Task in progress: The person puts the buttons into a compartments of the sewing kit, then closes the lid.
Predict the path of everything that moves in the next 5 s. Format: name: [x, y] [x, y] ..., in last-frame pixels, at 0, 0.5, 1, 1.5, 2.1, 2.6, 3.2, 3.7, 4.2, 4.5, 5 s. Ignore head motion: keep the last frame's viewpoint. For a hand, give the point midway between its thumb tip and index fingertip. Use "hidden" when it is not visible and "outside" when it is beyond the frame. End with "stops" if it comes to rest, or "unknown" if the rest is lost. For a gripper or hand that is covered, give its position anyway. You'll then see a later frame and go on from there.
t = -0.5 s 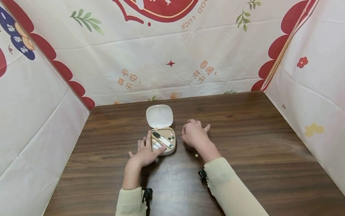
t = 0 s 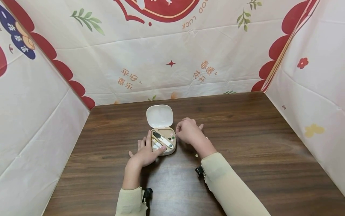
right hand: [183, 135] [176, 135] [176, 135] [177, 131] [189, 128] [204, 133] [213, 142] stops

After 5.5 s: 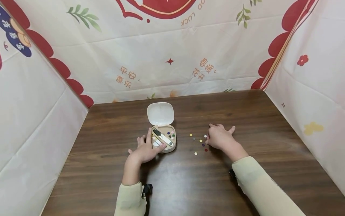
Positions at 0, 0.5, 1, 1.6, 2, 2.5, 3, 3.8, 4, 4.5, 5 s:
right hand: [214, 143] [211, 136] [180, 130] [179, 130] [181, 129] [191, 129] [200, 149] [204, 154] stops

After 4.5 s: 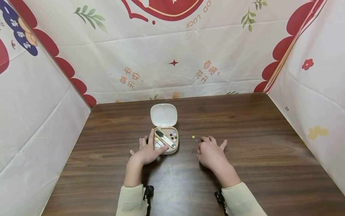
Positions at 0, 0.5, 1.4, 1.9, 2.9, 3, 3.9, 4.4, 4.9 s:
cream button: [198, 156] hidden hidden hidden hidden hidden hidden [173, 135] [173, 135]
right hand: [206, 155] [206, 155] [202, 148] [191, 141] [179, 132] [179, 132] [180, 133] [188, 129] [206, 142]

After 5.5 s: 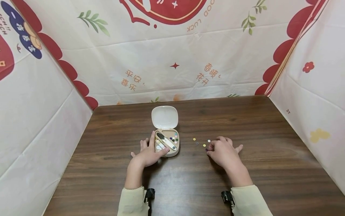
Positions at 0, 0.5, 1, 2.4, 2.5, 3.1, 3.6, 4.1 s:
right hand: [214, 153] [216, 154] [216, 156] [219, 150] [216, 148] [193, 134] [181, 134] [180, 134]

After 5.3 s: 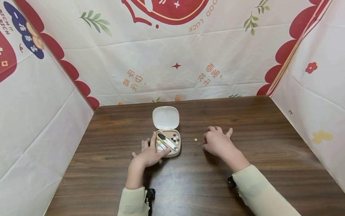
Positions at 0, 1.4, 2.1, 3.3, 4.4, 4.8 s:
right hand: [211, 147] [215, 148] [200, 138] [180, 132] [207, 136] [216, 141]

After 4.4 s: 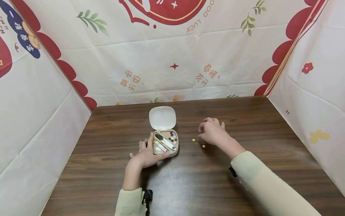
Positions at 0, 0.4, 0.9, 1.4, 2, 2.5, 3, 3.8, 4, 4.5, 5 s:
white button: hidden hidden [207, 139] [205, 137] [204, 136] hidden hidden hidden hidden hidden [169, 136]
right hand: [205, 136] [213, 141] [216, 142] [213, 140] [211, 137] [211, 137] [210, 135] [185, 133] [180, 134] [174, 136] [174, 135]

